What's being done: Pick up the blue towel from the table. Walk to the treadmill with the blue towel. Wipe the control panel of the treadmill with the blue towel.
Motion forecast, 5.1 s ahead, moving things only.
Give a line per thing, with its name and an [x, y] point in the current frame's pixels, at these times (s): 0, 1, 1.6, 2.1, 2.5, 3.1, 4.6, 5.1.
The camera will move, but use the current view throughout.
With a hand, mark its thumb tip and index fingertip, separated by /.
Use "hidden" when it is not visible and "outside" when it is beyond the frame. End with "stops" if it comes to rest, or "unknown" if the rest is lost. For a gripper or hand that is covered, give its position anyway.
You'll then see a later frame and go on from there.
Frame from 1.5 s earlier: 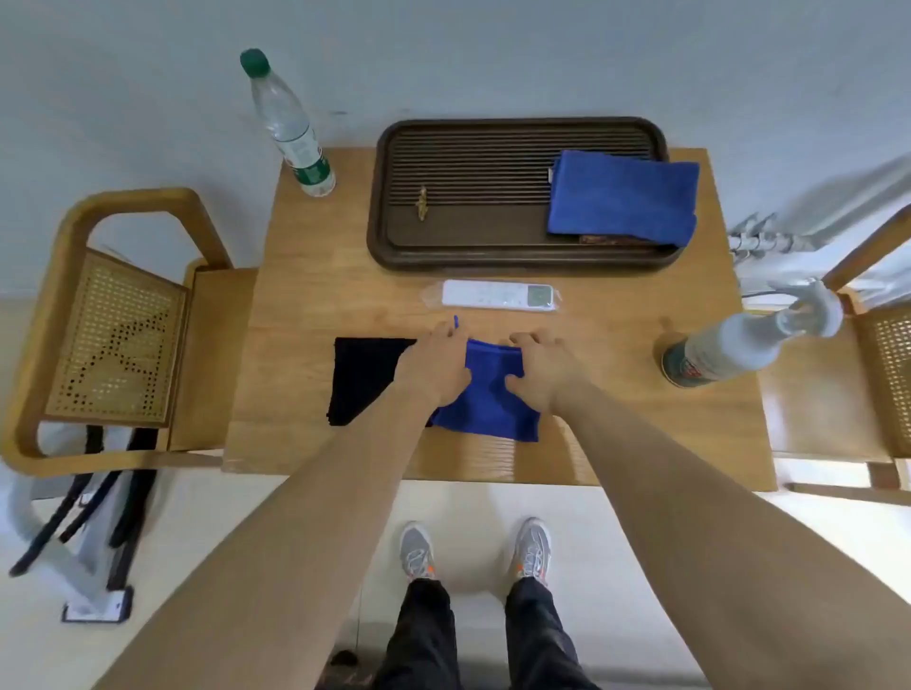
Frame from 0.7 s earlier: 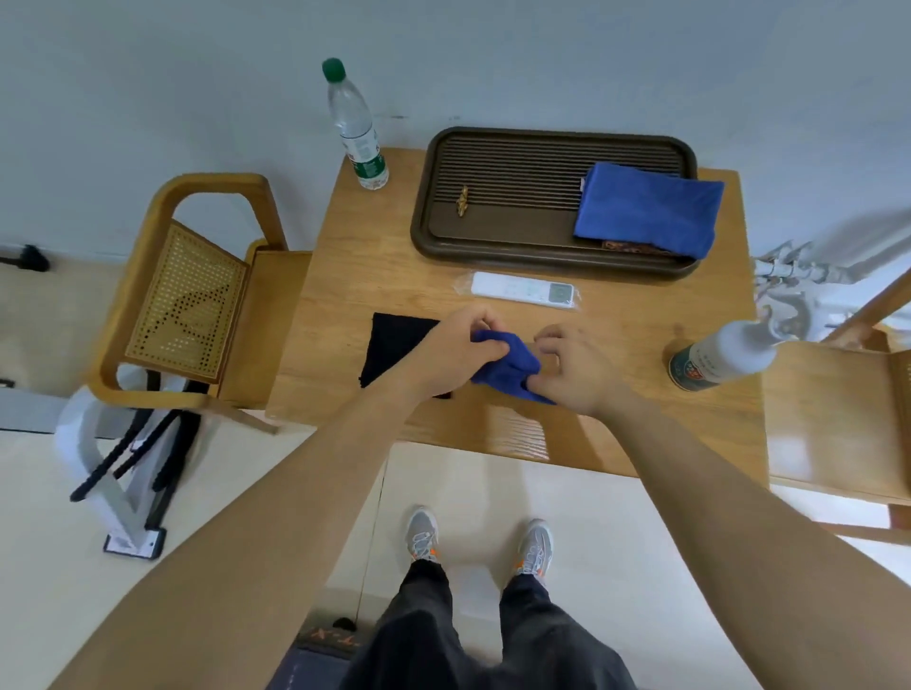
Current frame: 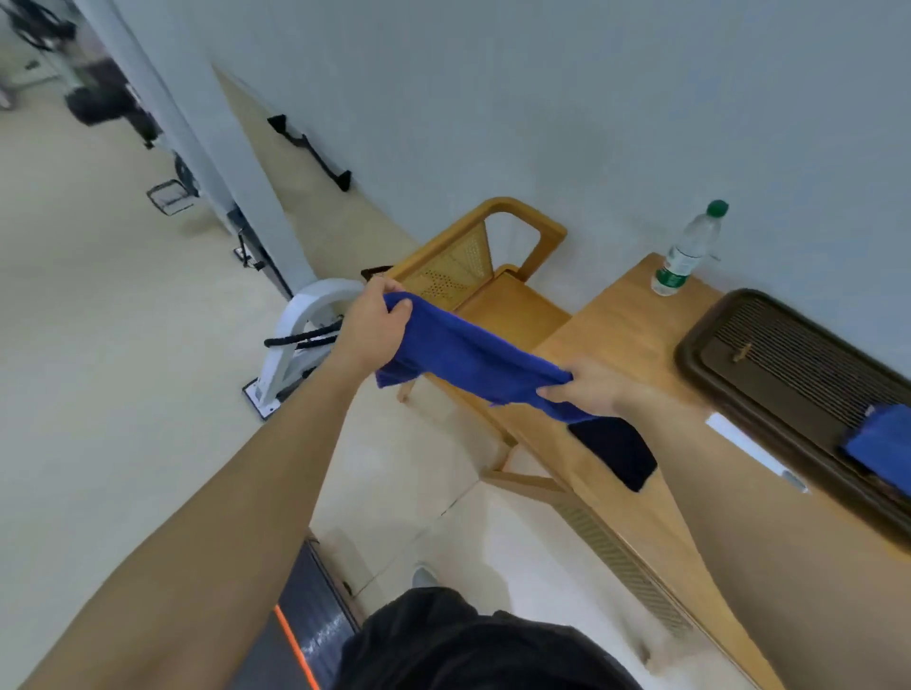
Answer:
small blue towel: [477, 361] outside outside outside hidden hidden hidden hidden
left hand: [405, 299]/[406, 293] outside outside outside unknown
right hand: [542, 391]/[558, 404] outside outside outside unknown

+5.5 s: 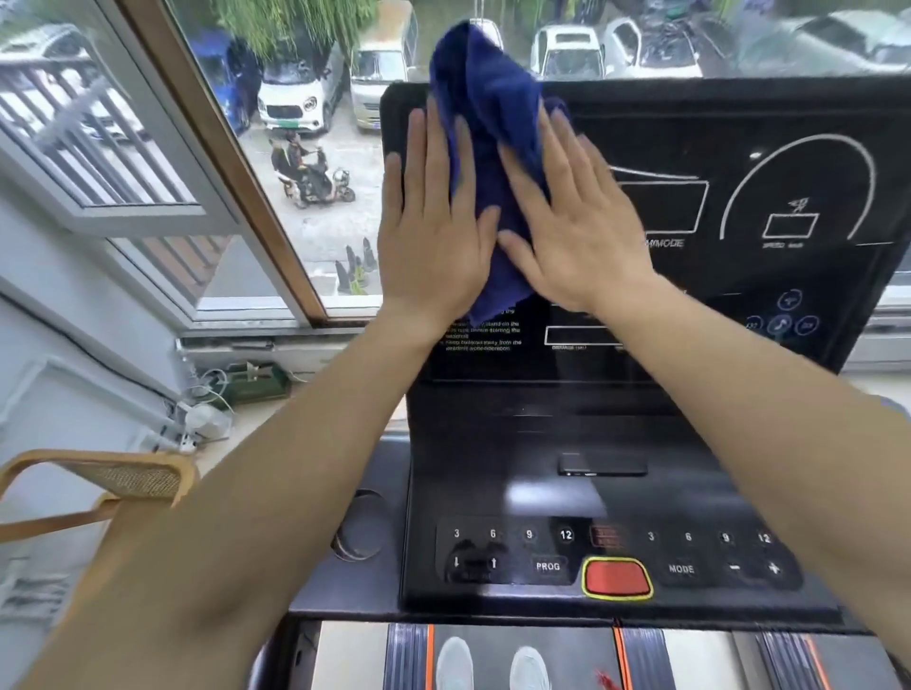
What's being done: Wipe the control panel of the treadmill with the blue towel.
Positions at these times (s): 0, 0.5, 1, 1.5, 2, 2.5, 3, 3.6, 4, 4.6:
small blue towel: [491, 156] [490, 251] [538, 305] [625, 338] [642, 313] [433, 218] [761, 118] [848, 134] [708, 349] [695, 418]
left hand: [485, 205]/[447, 128] [495, 300]/[463, 232] [536, 347]/[515, 281] [603, 377]/[605, 304] [613, 354]/[612, 283] [438, 260]/[386, 197] [739, 155]/[710, 57] [833, 168]/[828, 69] [681, 389]/[695, 326] [652, 428]/[664, 408]
right hand: [504, 221]/[516, 137] [506, 297]/[511, 230] [550, 360]/[552, 302] [613, 401]/[632, 348] [624, 365]/[648, 316] [455, 261]/[456, 200] [776, 169]/[827, 84] [835, 194]/[889, 118] [698, 390]/[724, 333] [726, 438]/[727, 411]

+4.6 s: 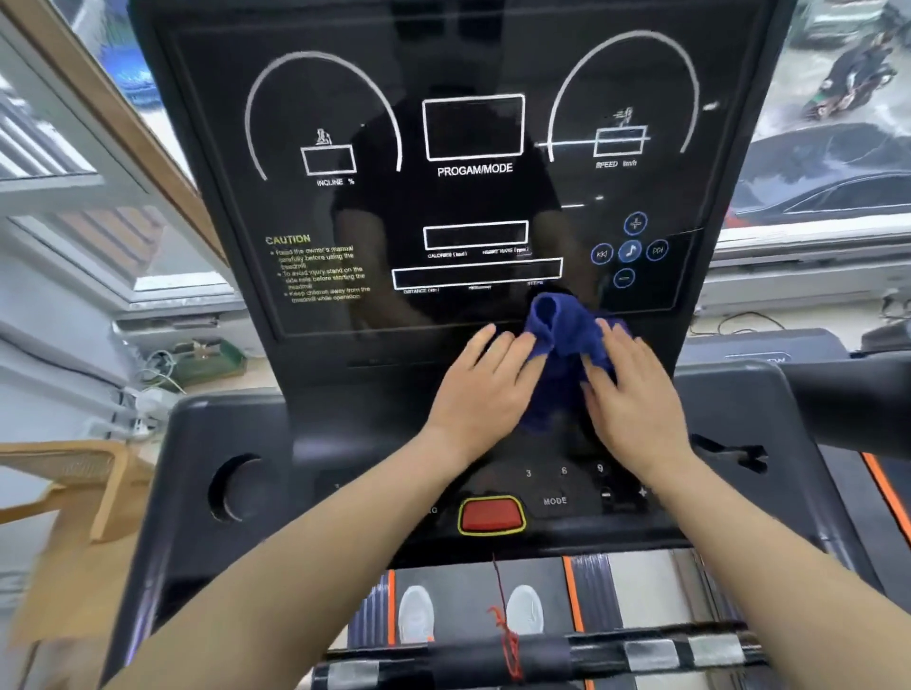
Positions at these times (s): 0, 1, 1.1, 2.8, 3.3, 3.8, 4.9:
small blue towel: [564, 353] [525, 354] [588, 354] [328, 343] [602, 208] [633, 281] [479, 400]
left hand: [518, 366]/[532, 345] [486, 340]/[488, 351] [551, 332]/[552, 343] [271, 354]/[276, 349] [527, 201]/[539, 203] [590, 282]/[596, 282] [443, 427]/[453, 408]
right hand: [596, 371]/[597, 344] [578, 352]/[568, 348] [627, 359]/[620, 346] [354, 336]/[339, 322] [642, 205]/[659, 172] [667, 297]/[661, 267] [512, 423]/[507, 405]

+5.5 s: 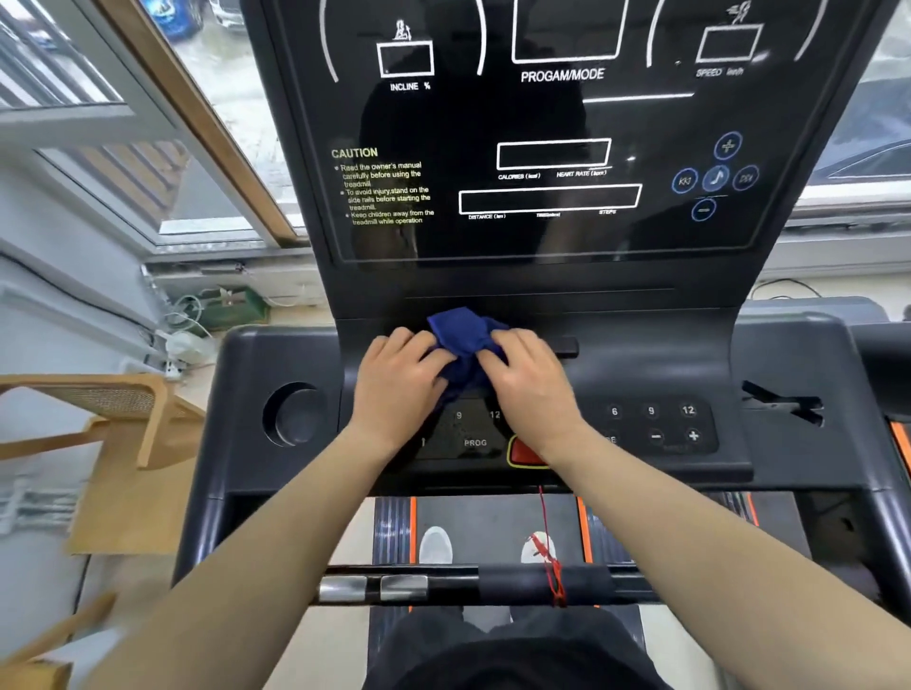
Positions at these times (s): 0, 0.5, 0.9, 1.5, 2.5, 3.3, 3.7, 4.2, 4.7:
small blue towel: [464, 349] [418, 422] [428, 417] [435, 436] [491, 406] [725, 392] [672, 370] [728, 429] [740, 409]
left hand: [434, 376]/[444, 361] [395, 435]/[397, 422] [397, 451]/[409, 411] [406, 465]/[426, 418] [490, 439]/[479, 390] [714, 419]/[712, 367] [656, 396]/[656, 345] [703, 460]/[711, 409] [725, 441]/[727, 389]
right hand: [495, 362]/[490, 353] [438, 454]/[435, 424] [463, 449]/[448, 418] [453, 493]/[461, 439] [499, 463]/[515, 412] [720, 452]/[741, 401] [662, 424]/[682, 370] [712, 491]/[732, 444] [726, 473]/[743, 421]

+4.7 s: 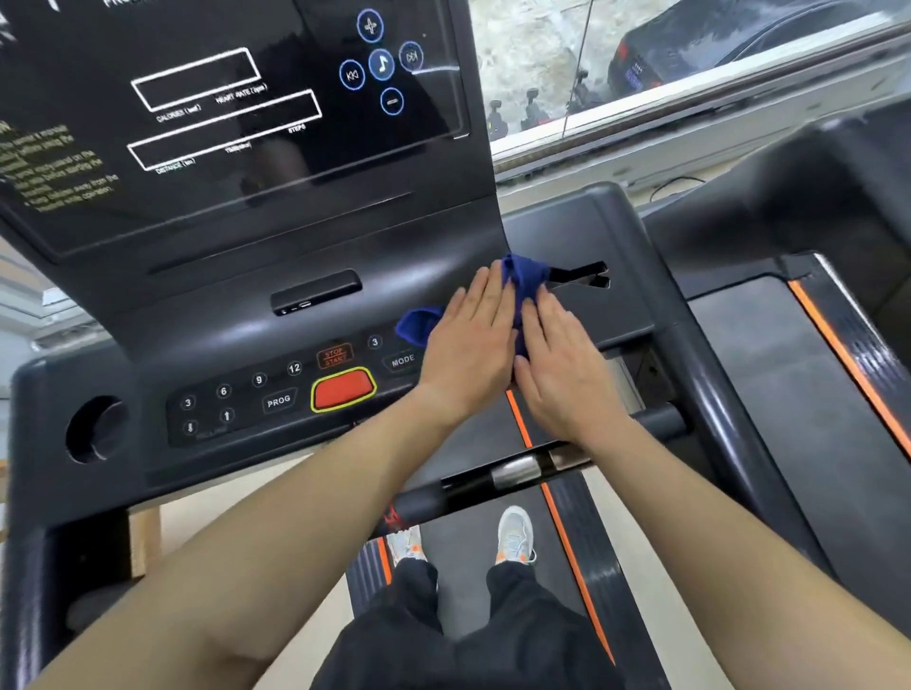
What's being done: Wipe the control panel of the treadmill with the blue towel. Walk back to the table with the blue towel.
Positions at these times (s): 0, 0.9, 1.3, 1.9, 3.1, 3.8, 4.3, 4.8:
small blue towel: [518, 292] [170, 422] [248, 398] [356, 326] [442, 299] [209, 411] [201, 504] [79, 612]
left hand: [508, 326]/[503, 276] [177, 451]/[153, 411] [242, 439]/[227, 390] [348, 361]/[343, 316] [422, 341]/[435, 304] [208, 439]/[201, 406] [140, 453]/[146, 436] outside
right hand: [521, 357]/[533, 304] [203, 456]/[193, 407] [275, 458]/[274, 405] [370, 388]/[386, 332] [441, 357]/[469, 306] [241, 457]/[222, 399] [226, 504]/[254, 465] [215, 509]/[175, 507]

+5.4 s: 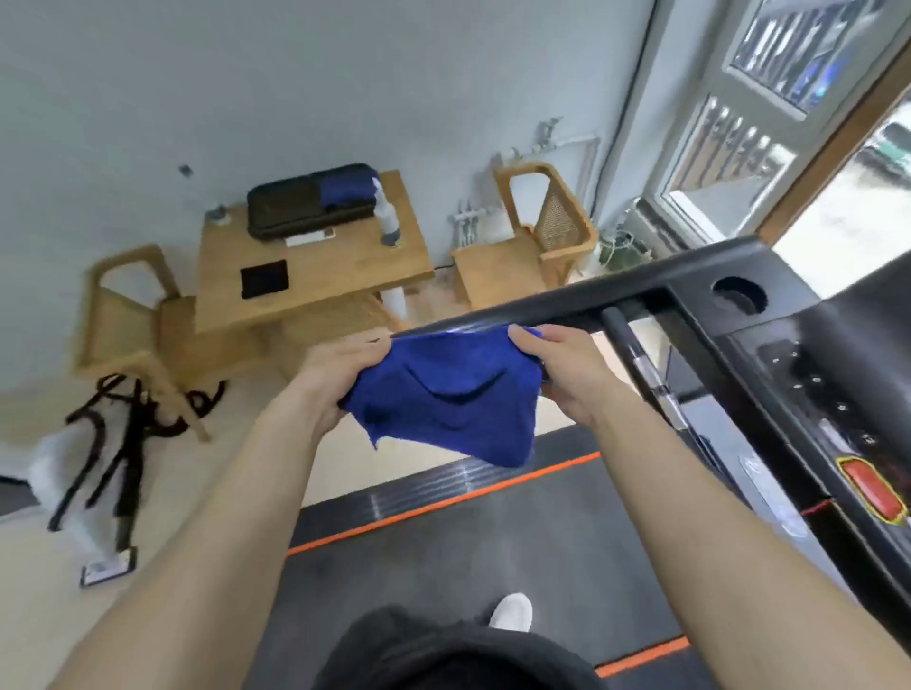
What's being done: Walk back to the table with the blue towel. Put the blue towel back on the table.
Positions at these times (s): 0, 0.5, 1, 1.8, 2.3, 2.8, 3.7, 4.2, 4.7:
small blue towel: [453, 391] [156, 518] outside outside outside outside [152, 290] [287, 244] [298, 244]
left hand: [392, 344]/[396, 351] [128, 506]/[128, 489] outside outside outside outside [140, 259]/[147, 262] [267, 231]/[271, 234] [281, 232]/[285, 230]
right hand: [507, 332]/[510, 348] [152, 495]/[132, 494] outside outside outside outside [185, 268]/[177, 267] [305, 224]/[300, 224] [317, 225]/[312, 221]

